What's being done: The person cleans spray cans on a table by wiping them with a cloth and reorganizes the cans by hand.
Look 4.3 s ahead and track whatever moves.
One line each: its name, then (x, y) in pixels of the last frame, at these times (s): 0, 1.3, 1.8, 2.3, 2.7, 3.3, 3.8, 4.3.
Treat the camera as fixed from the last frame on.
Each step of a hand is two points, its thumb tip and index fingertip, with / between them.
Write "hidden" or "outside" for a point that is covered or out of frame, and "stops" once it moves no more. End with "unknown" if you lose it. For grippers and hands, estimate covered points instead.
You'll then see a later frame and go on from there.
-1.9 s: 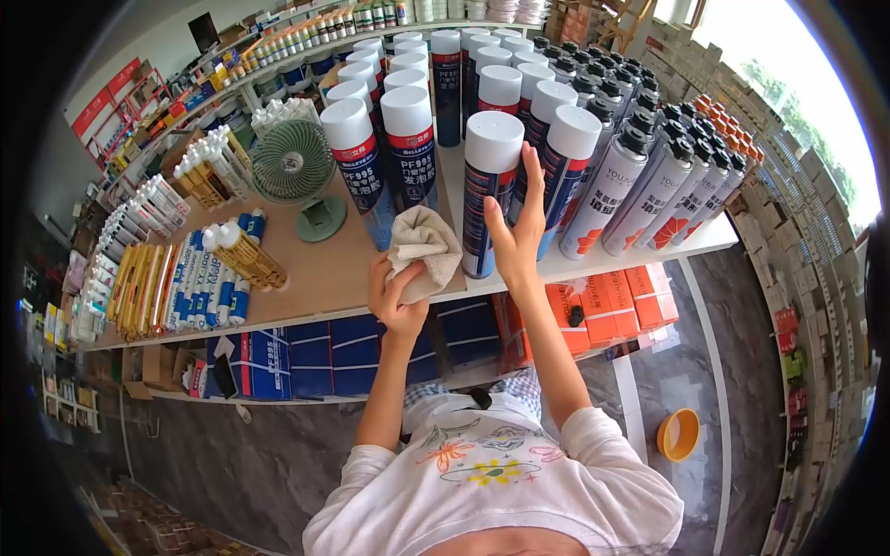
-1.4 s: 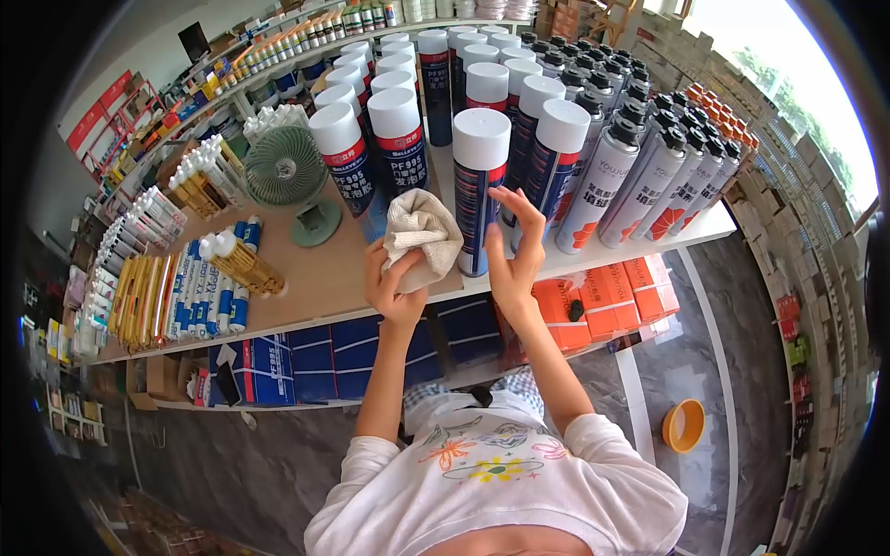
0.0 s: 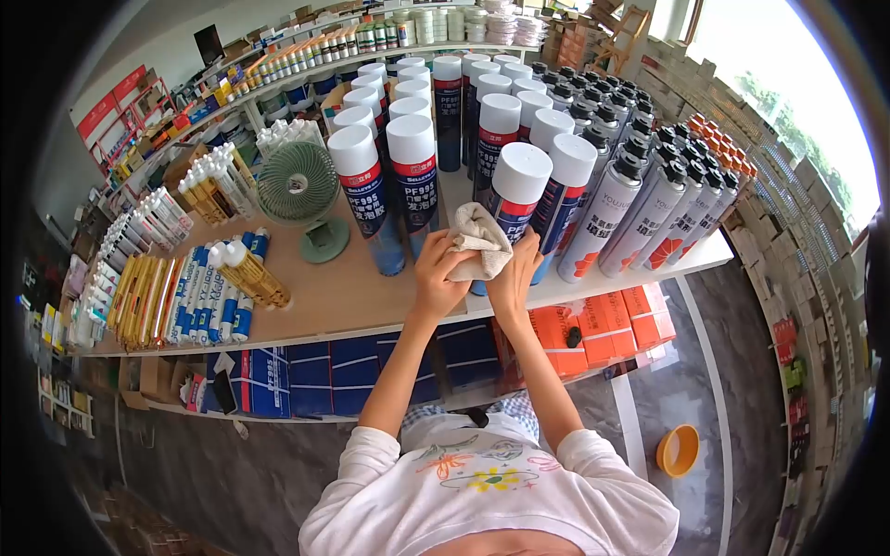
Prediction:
beige cloth: (480, 242) (451, 246) (494, 228) (483, 271) (490, 261) (488, 267) (463, 251) (458, 234)
blue spray can with white cap: (509, 217) (490, 223) (500, 208) (501, 210) (500, 211) (499, 210) (491, 212) (491, 210)
left hand: (476, 263)/(479, 249) (439, 271)/(443, 257) (468, 260)/(489, 241) (473, 292)/(476, 288) (505, 283)/(506, 277) (493, 291)/(493, 285) (466, 261)/(457, 245) (455, 239)/(446, 219)
right hand: (490, 246)/(520, 223) (479, 181)/(469, 137) (496, 173)/(482, 148) (477, 152)/(503, 130) (489, 152)/(489, 129) (486, 154)/(487, 135) (478, 157)/(482, 132) (485, 158)/(479, 139)

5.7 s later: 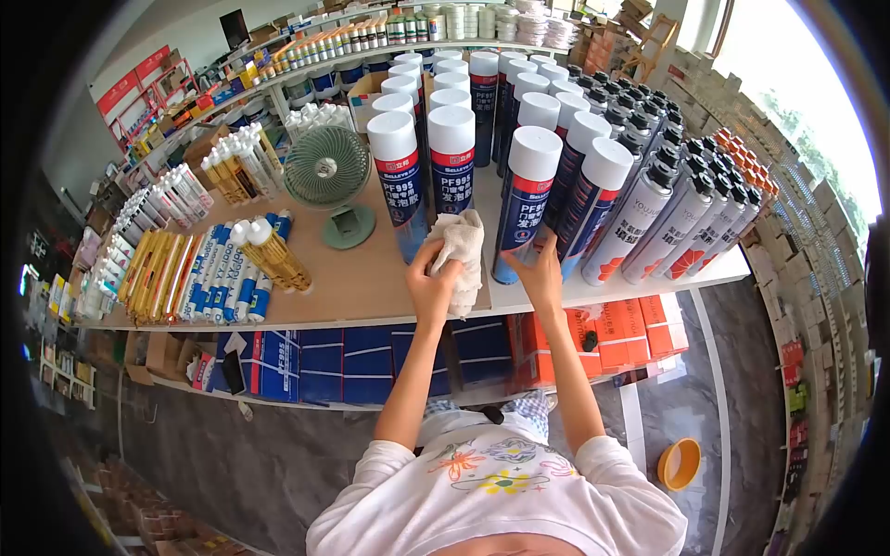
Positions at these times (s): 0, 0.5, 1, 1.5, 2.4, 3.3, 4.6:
beige cloth: (459, 253) (482, 257) (504, 195) (505, 208) (482, 259) (478, 226) (463, 250)
left hand: (454, 261)/(451, 244) (480, 265)/(477, 248) (503, 211)/(497, 194) (507, 224)/(497, 211) (482, 276)/(473, 262) (476, 231)/(469, 219) (455, 252)/(444, 227)
right hand: (505, 254)/(546, 228) (496, 265)/(527, 245) (502, 277)/(511, 241) (502, 279)/(511, 247) (491, 265)/(522, 245) (501, 288)/(503, 257) (498, 272)/(518, 243)

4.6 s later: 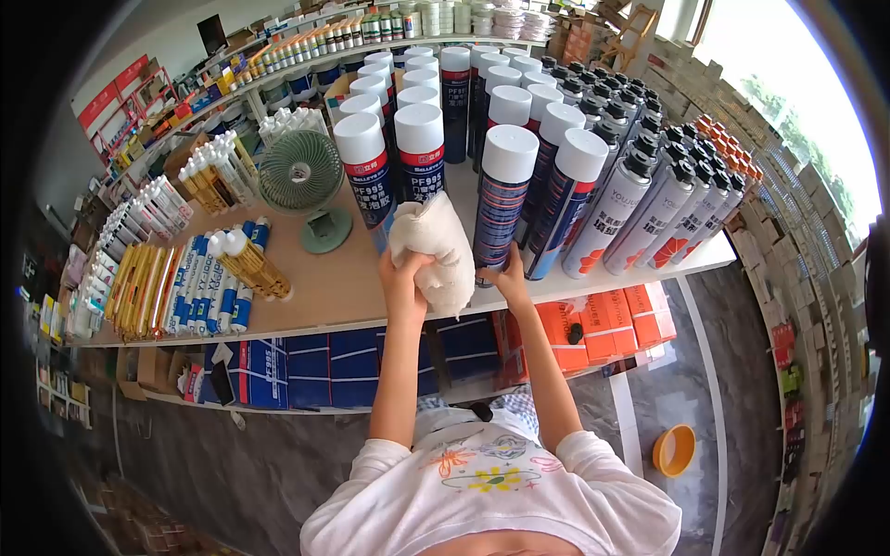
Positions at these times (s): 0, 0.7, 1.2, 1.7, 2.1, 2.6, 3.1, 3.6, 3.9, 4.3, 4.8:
beige cloth: (435, 250) (444, 227) (461, 222) (458, 233) (459, 214) (453, 259) (455, 208) (484, 246) (489, 204) (484, 249) (480, 272)
left hand: (427, 253)/(416, 228) (449, 233)/(442, 209) (460, 224)/(452, 205) (457, 234)/(447, 215) (457, 219)/(452, 201) (450, 259)/(446, 248) (448, 218)/(444, 202) (475, 254)/(473, 244) (481, 223)/(483, 213) (483, 272)/(487, 268) (477, 286)/(486, 280)

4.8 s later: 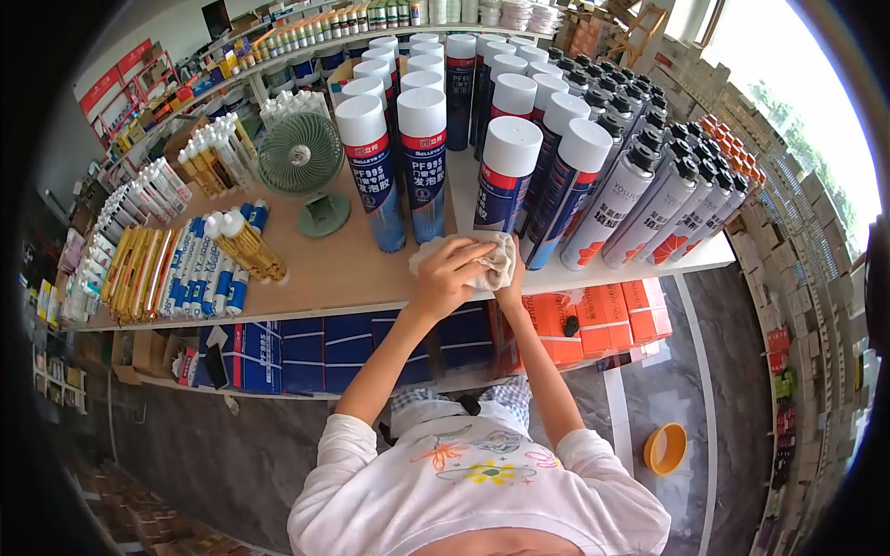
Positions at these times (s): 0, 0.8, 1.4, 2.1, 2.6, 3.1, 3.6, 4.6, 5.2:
beige cloth: (478, 260) (379, 269) (395, 269) stops
blue spray can with white cap: (501, 195) (496, 198) (502, 199) (494, 193) (481, 196) (479, 198) (488, 194) (482, 189) (478, 185)
left hand: (474, 273)/(484, 267) (440, 276)/(448, 244) (512, 230)/(491, 185) (518, 218)/(474, 188) (521, 217)/(474, 190) (521, 217)/(474, 193) (528, 199)/(463, 133) (500, 169)/(506, 110) (504, 161)/(495, 106)
right hand: (480, 255)/(498, 235) (475, 257)/(496, 230) (480, 264)/(493, 228) (481, 262)/(501, 231) (481, 263)/(499, 232) (482, 264)/(497, 234) (482, 263)/(495, 237) (475, 250)/(488, 218) (471, 247)/(482, 220)

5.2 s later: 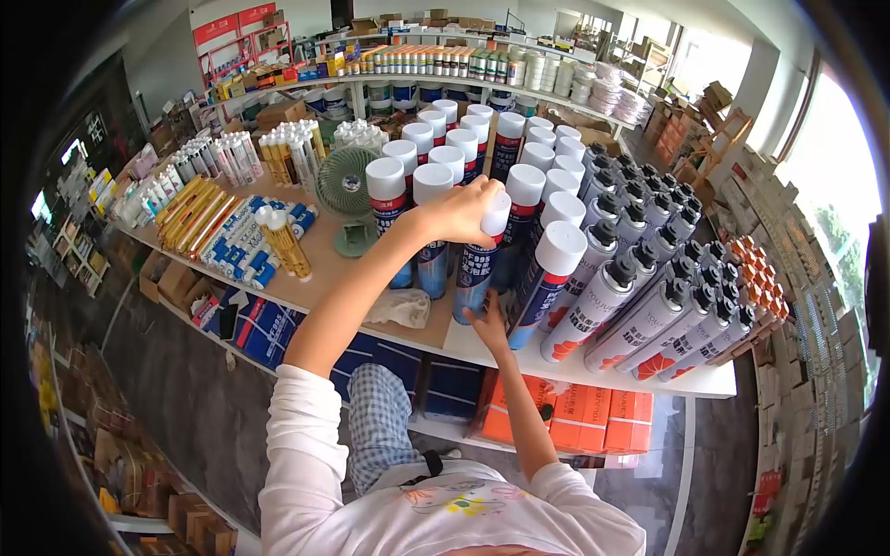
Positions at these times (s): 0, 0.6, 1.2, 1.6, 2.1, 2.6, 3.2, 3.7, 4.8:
blue spray can with white cap: (478, 259) (486, 235) (487, 189) (500, 171) (497, 179) (499, 177) (485, 152) stops
blue spray can with white cap: (517, 220) (517, 220) (517, 220) (517, 220) (517, 220) (517, 220) (512, 220) (513, 228) (481, 279)
left hand: (487, 245)/(496, 194) (494, 225)/(490, 172) (503, 165)/(498, 120) (512, 159)/(513, 114) (504, 162)/(514, 129) (510, 155)/(509, 121) (514, 238)/(487, 187) (514, 271)/(503, 228) (474, 329)/(451, 285)
right hand: (461, 310)/(481, 290) (472, 308)/(488, 295) (465, 322)/(473, 309) (471, 317)/(475, 308) (470, 309)/(472, 298) (464, 317)/(467, 306) (462, 337)/(460, 329) (472, 343)/(469, 335) (466, 305)/(511, 284)

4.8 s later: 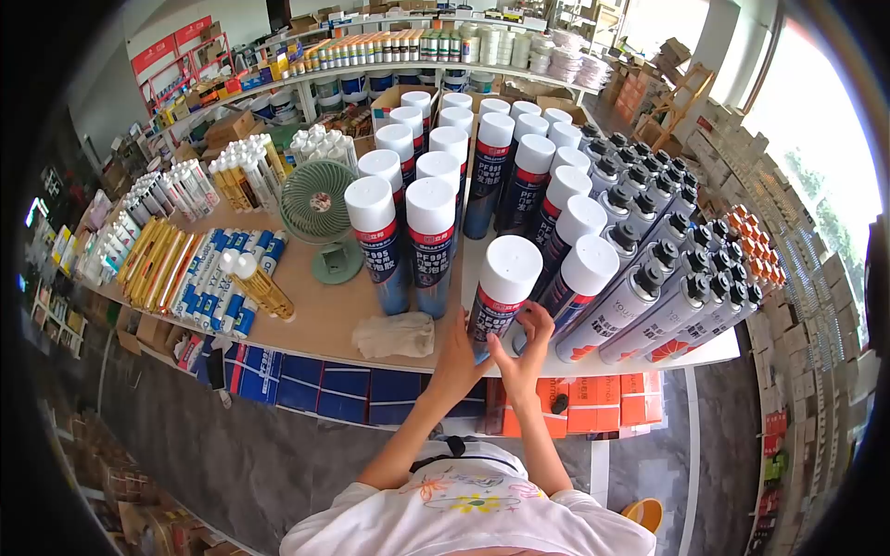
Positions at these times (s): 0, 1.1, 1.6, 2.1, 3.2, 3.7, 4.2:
beige cloth: (395, 335) (511, 224) (534, 270) (467, 260) (509, 183) (533, 247) (532, 256)
blue spray can with white cap: (496, 302) (497, 309) (484, 335) (499, 311) (495, 299) (497, 312) (494, 311)
left hand: (494, 353)/(461, 310) (446, 218)/(497, 184) (508, 289)/(540, 269) (439, 240)/(472, 213) (464, 192)/(504, 161) (509, 257)/(530, 228) (512, 263)/(536, 248)
right hand: (487, 336)/(532, 304) (467, 305)/(534, 266) (472, 303)/(519, 275) (471, 295)/(525, 259) (469, 293)/(522, 265) (469, 294)/(523, 265) (468, 296)/(515, 269)

